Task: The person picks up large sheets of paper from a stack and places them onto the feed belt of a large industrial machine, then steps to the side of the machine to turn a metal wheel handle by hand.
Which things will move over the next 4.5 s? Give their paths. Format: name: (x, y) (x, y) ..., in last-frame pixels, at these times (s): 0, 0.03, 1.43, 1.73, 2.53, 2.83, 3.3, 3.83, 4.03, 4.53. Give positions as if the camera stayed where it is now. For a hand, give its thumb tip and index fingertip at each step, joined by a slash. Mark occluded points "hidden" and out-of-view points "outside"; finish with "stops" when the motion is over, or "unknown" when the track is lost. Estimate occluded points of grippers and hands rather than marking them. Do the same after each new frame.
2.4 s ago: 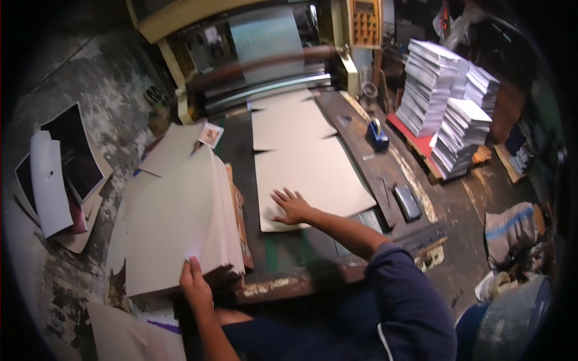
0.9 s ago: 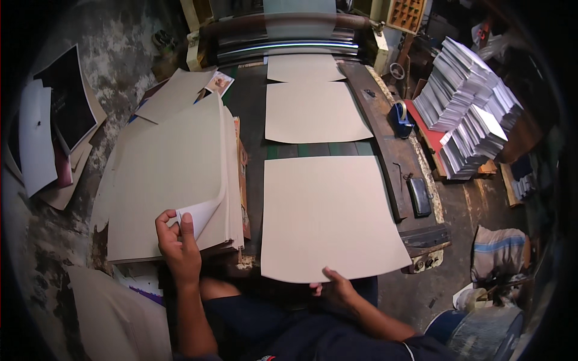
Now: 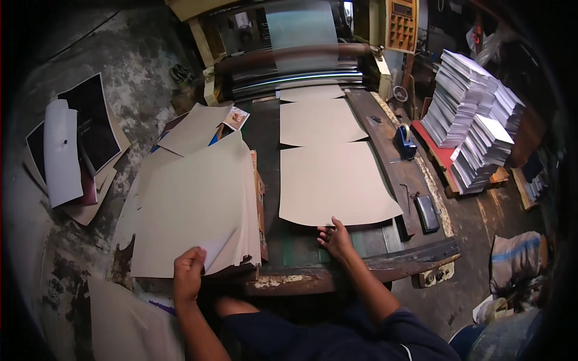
large beige paper sheet: (334, 183) (333, 182) (320, 108) stops
large beige paper sheet: (190, 208) (189, 208) (340, 232) (338, 213) (326, 104) stops
large beige paper sheet: hidden hidden (190, 209) (186, 209) (335, 229) (334, 252) (342, 259) (344, 239) (350, 233) (349, 212)
large beige paper sheet: hidden hidden hidden hidden (192, 214) (192, 214) (192, 214) (202, 193) (218, 185) (219, 176)
left hand: (204, 257)/(206, 252) (193, 251)/(198, 248) (224, 262)/(223, 253) (200, 247)/(209, 248) outside/(244, 355) unknown
right hand: (334, 218)/(327, 223) (334, 218)/(327, 222) (345, 276)/(331, 282) (346, 257)/(336, 260) (348, 272)/(344, 278) (346, 297)/(339, 301) (344, 307)/(334, 311) (340, 281)/(328, 285) (340, 277)/(329, 278) (342, 269)/(335, 262)

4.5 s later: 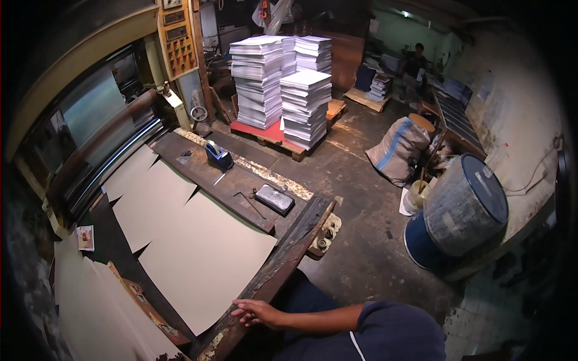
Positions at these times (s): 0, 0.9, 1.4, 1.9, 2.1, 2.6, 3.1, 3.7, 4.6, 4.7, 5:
large beige paper sheet: (203, 257) (139, 181) stops
large beige paper sheet: (95, 311) (235, 302) (238, 292) (222, 277) (211, 273) (166, 223) stops
large beige paper sheet: hidden (106, 350) (105, 343) (101, 323) (88, 343) (138, 303) (217, 301) (230, 311) (232, 259) (237, 254) (244, 228)
large beige paper sheet: hidden hidden hidden hidden hidden outside outside (98, 348) (103, 316) (106, 309) (108, 291)
right hand: (239, 304)/(232, 302) (273, 321)/(273, 327) (283, 325)/(280, 332) (252, 305)/(249, 312) (249, 305)/(247, 305) (249, 302)/(229, 296) (264, 317)/(264, 323) (283, 327)/(282, 335) (256, 316)/(250, 311) (258, 313)/(252, 304) (264, 304)/(263, 287)

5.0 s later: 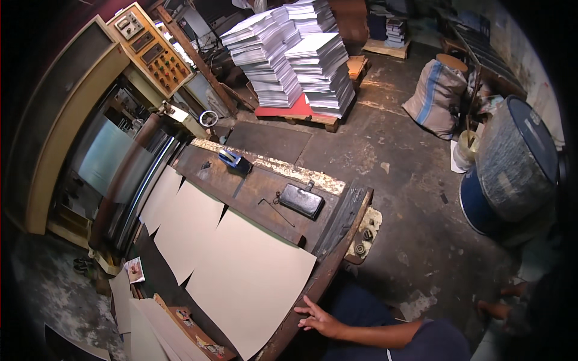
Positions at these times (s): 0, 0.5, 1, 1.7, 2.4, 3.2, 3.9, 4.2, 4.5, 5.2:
large beige paper sheet: (146, 336) (156, 334) (218, 325) (250, 324) (233, 302) (195, 299) (195, 299) (179, 274) (100, 339) (100, 339)
large beige paper sheet: hidden hidden outside outside outside outside outside outside (160, 339) (227, 307)
left hand: outside outside outside outside (253, 357)/(240, 351) outside outside outside outside outside
right hand: (303, 319)/(304, 298) (320, 280)/(316, 277) (377, 215)/(385, 215) (379, 209)/(386, 208) (379, 211)/(385, 210) (377, 211)/(384, 209) (232, 303)/(223, 289) (215, 274)/(222, 261) (216, 326)/(223, 333) (281, 322)/(286, 328)

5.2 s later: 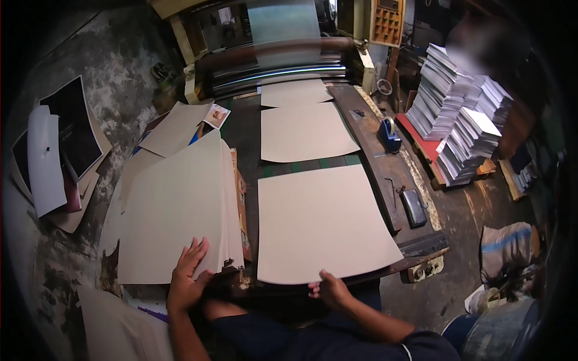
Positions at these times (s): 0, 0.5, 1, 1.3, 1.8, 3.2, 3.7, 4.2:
large beige paper sheet: (321, 221) (317, 187) (276, 114) stops
large beige paper sheet: (172, 212) (164, 212) (253, 208) (309, 221) (327, 248) (263, 181) (303, 165) (292, 105)
large beige paper sheet: hidden hidden (136, 241) (136, 241) (175, 210) (159, 217) (140, 219) (147, 208)
left hand: (215, 272)/(207, 244) (155, 244)/(176, 249) (248, 290)/(246, 287) (226, 270)/(201, 252) (195, 250)/(185, 246) (206, 257)/(205, 273) (212, 264)/(210, 253) (181, 262)/(185, 270)
right hand: (323, 270)/(316, 277) (325, 224)/(318, 229) (335, 231)/(316, 230) (336, 262)/(330, 268) (338, 296)/(330, 302) (174, 163)/(178, 142) (319, 193)/(324, 182) (326, 217)/(313, 218)

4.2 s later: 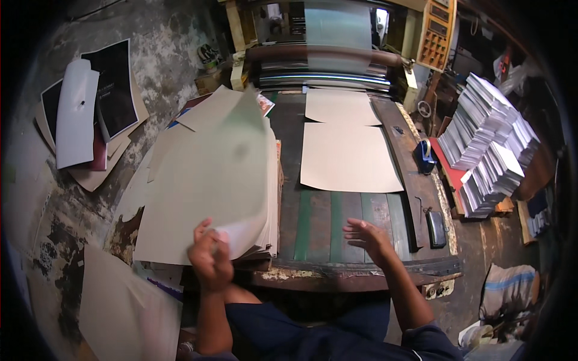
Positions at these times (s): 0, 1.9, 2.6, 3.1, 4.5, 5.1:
large beige paper sheet: (206, 176) (352, 151) stops
large beige paper sheet: hidden (342, 223) (352, 244) (353, 215) (358, 122) (358, 122)
large beige paper sheet: hidden (244, 202) (209, 196) (212, 192) (204, 191) (340, 211)
left hand: (222, 240)/(223, 249) (280, 288)/(269, 259) (250, 252)/(243, 236) (232, 246)/(224, 233) (176, 246)/(185, 243) (278, 302)/(280, 283)
right hand: (364, 221)/(349, 220) (355, 260)/(343, 265) (353, 289)/(340, 295) (356, 253)/(343, 259) (360, 246)/(351, 241) (366, 264)/(355, 261)

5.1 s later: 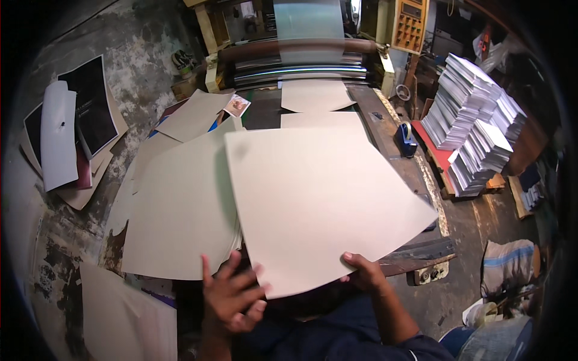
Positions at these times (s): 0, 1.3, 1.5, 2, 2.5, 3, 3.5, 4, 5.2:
large beige paper sheet: (321, 203) (378, 128) stops
large beige paper sheet: (179, 208) (185, 192) (232, 181) (362, 227) (348, 233) (363, 209) (368, 157) stops
large beige paper sheet: hidden hidden hidden (214, 193) (197, 203) (205, 183) (201, 182) (341, 231) (344, 225)
large beige paper sheet: hidden hidden hidden hidden hidden hidden hidden (211, 206) (218, 186)
left hand: (260, 299)/(260, 280) (183, 254)/(189, 245) (207, 271)/(217, 258) (244, 274)/(225, 239) (218, 258)/(219, 247) (198, 238)/(205, 235) (192, 264)/(192, 247) (264, 312)/(256, 277) (206, 239)/(208, 234)
right hand: (351, 254)/(341, 252) (339, 216)/(332, 217) (331, 217)/(317, 215) (335, 276)/(328, 279) (335, 282)/(322, 287) (334, 249)/(321, 251) (347, 250)/(337, 244) (349, 275)/(341, 276) (347, 278)/(351, 269)

